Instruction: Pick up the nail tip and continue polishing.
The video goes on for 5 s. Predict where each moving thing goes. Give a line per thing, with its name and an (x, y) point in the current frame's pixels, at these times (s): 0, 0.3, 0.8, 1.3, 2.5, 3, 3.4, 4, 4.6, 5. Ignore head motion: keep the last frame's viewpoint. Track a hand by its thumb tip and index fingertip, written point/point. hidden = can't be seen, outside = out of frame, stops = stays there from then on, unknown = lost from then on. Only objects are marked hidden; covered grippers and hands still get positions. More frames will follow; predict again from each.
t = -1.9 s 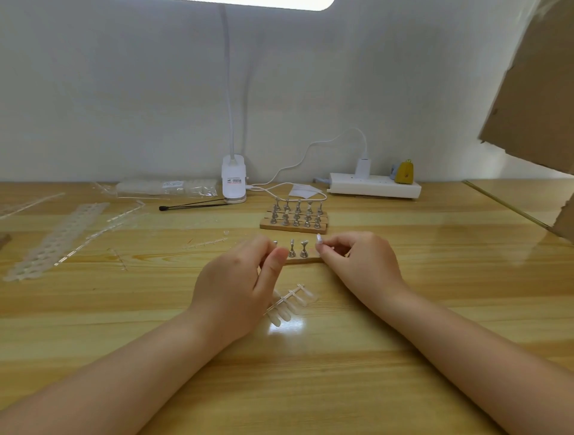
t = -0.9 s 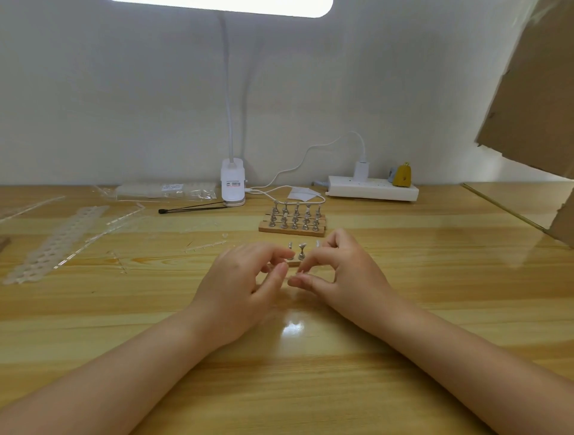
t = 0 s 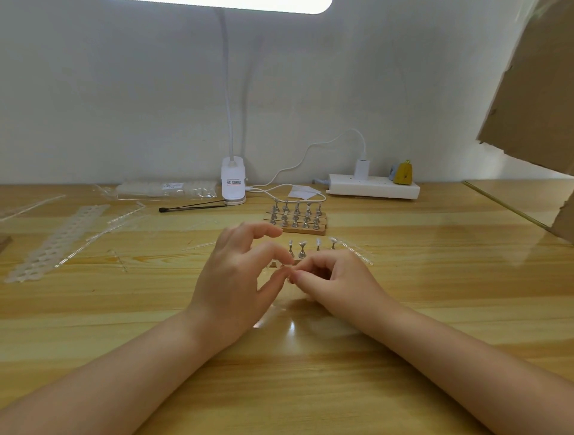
pink and purple nail buffer: hidden hidden hidden hidden (289, 254) (284, 247) (303, 256) (295, 244) (297, 246) (302, 259)
short strip of clear nail tips: (283, 279) (284, 280) (284, 291) (292, 304) stops
clear nail tip: hidden hidden hidden (284, 266) (301, 247) (300, 247) hidden hidden hidden hidden
left hand: (285, 270)/(284, 262) (285, 264)/(283, 262) (277, 257)/(279, 257) (288, 276)/(290, 237) (291, 254)/(291, 239) (289, 250)/(291, 227) (306, 258)/(303, 210) (298, 249)/(291, 217) (299, 251)/(291, 220) (299, 258)/(301, 225)
right hand: (290, 272)/(289, 283) (288, 273)/(289, 284) (281, 290)/(277, 285) (285, 269)/(281, 267) (301, 248)/(302, 251) (300, 248)/(300, 250) (299, 251)/(298, 251) (304, 247)/(305, 250) (304, 247)/(303, 249) (302, 251)/(305, 256)

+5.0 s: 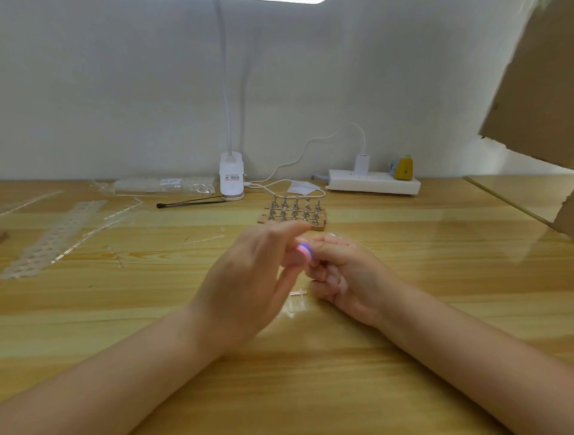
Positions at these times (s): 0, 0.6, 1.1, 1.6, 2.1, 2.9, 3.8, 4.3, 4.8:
pink and purple nail buffer: (300, 255) (299, 249) (308, 260) (296, 252) (293, 253) (287, 254) hidden hidden (264, 236)
left hand: (297, 254)/(299, 220) (301, 250)/(307, 224) (305, 255)/(313, 233) (298, 254)/(305, 233) (311, 265)/(327, 256) (288, 250)/(296, 232) (315, 267)/(338, 261) (290, 256)/(312, 245) (265, 243)/(273, 211)
right hand: (300, 247)/(303, 252) (303, 244)/(309, 250) (301, 255)/(310, 259) (295, 259)/(306, 265) (295, 268)/(300, 264) (295, 254)/(309, 265) (293, 268)/(294, 270) (293, 258)/(303, 265) (294, 244)/(309, 264)

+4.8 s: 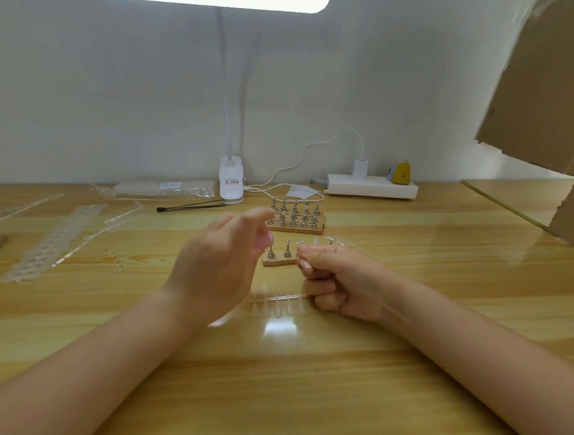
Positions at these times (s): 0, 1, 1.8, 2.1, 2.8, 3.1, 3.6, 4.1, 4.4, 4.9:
pink and purple nail buffer: (264, 240) (258, 271) (258, 269) (262, 268) (265, 250) (272, 275) (272, 275) (272, 275) (269, 274) (289, 247)
clear nail tip: (299, 250) (295, 263) (293, 254) (287, 256) (296, 256) (297, 257) (288, 258) (287, 259) (293, 257) (298, 260)
left hand: (265, 247)/(273, 215) (301, 277)/(293, 227) (295, 261)/(285, 219) (295, 266)/(284, 219) (277, 251)/(269, 234) (284, 264)/(283, 223) (288, 263)/(291, 221) (294, 264)/(282, 224) (286, 268)/(279, 244) (296, 248)/(293, 217)
right hand: (293, 248)/(308, 268) (285, 246)/(286, 271) (290, 251)/(282, 263) (289, 262)/(287, 260) (292, 255)/(288, 262) (290, 256)/(292, 266) (287, 256)/(289, 263) (288, 261)/(285, 264) (291, 257)/(291, 261) (290, 257)/(291, 265)

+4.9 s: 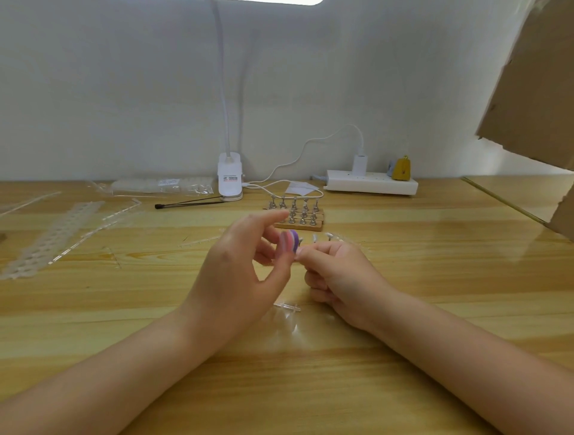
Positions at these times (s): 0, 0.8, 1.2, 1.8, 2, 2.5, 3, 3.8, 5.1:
pink and purple nail buffer: (287, 243) (275, 249) (271, 246) (265, 246) (293, 267) (282, 265) (261, 245) (296, 275) (267, 279)
clear nail tip: (296, 257) (293, 264) (294, 263) (294, 266) (294, 267) (294, 268) (294, 269) hidden (299, 242)
left hand: (295, 245)/(292, 213) (273, 252)/(284, 230) (275, 250)/(284, 229) (269, 248)/(280, 224) (287, 264)/(298, 243) (283, 266)/(295, 240) (266, 249)/(272, 221) (294, 269)/(304, 253) (274, 248)/(263, 225)
right hand: (288, 253)/(290, 262) (290, 266)/(294, 270) (292, 266)/(297, 269) (294, 267)/(296, 270) (293, 267)/(302, 268) (293, 268)/(304, 269) (293, 270)/(299, 273) (293, 268)/(302, 269) (300, 242)/(302, 253)

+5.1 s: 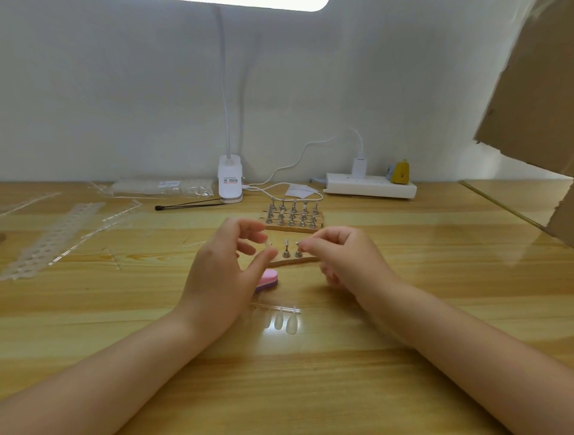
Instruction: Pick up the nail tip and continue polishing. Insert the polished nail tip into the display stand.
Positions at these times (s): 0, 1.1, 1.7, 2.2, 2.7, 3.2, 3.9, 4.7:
pink and purple nail buffer: (265, 280) (265, 280) (265, 280) (265, 280) (265, 280) (265, 280) (265, 280) (262, 269)
clear nail tip: (299, 245) (299, 244) (284, 253) (282, 253) (283, 257) (286, 256) (299, 238) (302, 241)
left hand: (274, 251)/(263, 228) (275, 255)/(264, 225) (285, 260)/(273, 230) (285, 261)/(273, 229) (286, 268)/(276, 235) (289, 257)/(269, 229) (273, 237)/(268, 229) (267, 264)/(269, 236)
right hand: (300, 244)/(302, 255) (299, 247)/(297, 251) (291, 259)/(283, 256) (290, 259)/(282, 255) (292, 264)/(285, 260) (294, 260)/(287, 257) (300, 245)/(297, 247) (263, 314)/(270, 300)

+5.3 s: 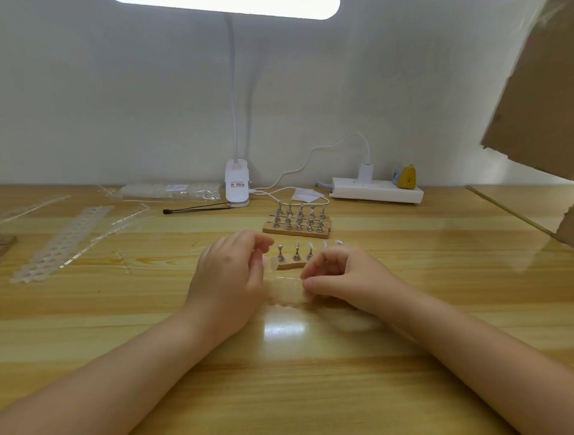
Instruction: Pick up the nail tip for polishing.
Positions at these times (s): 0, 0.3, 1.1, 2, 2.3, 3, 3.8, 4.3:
pink and purple nail buffer: (263, 268) (258, 265) (262, 266) hidden hidden (268, 239) (319, 259) (288, 250)
clear nail tip: hidden hidden hidden (283, 278) (291, 268) (310, 247) (310, 251) (310, 253)
left hand: (260, 250)/(272, 244) (287, 266)/(283, 248) (269, 249)/(267, 248) (303, 285)/(291, 253) (299, 272)/(287, 239) (276, 241)/(272, 222) (307, 265)/(315, 249) (284, 256)/(293, 239)
right hand: (303, 287)/(301, 282) (305, 273)/(302, 271) (306, 279)/(303, 280) (287, 277)/(283, 276) (293, 263)/(297, 274) (310, 245)/(307, 255) (303, 255)/(302, 255) (309, 252)/(307, 257)

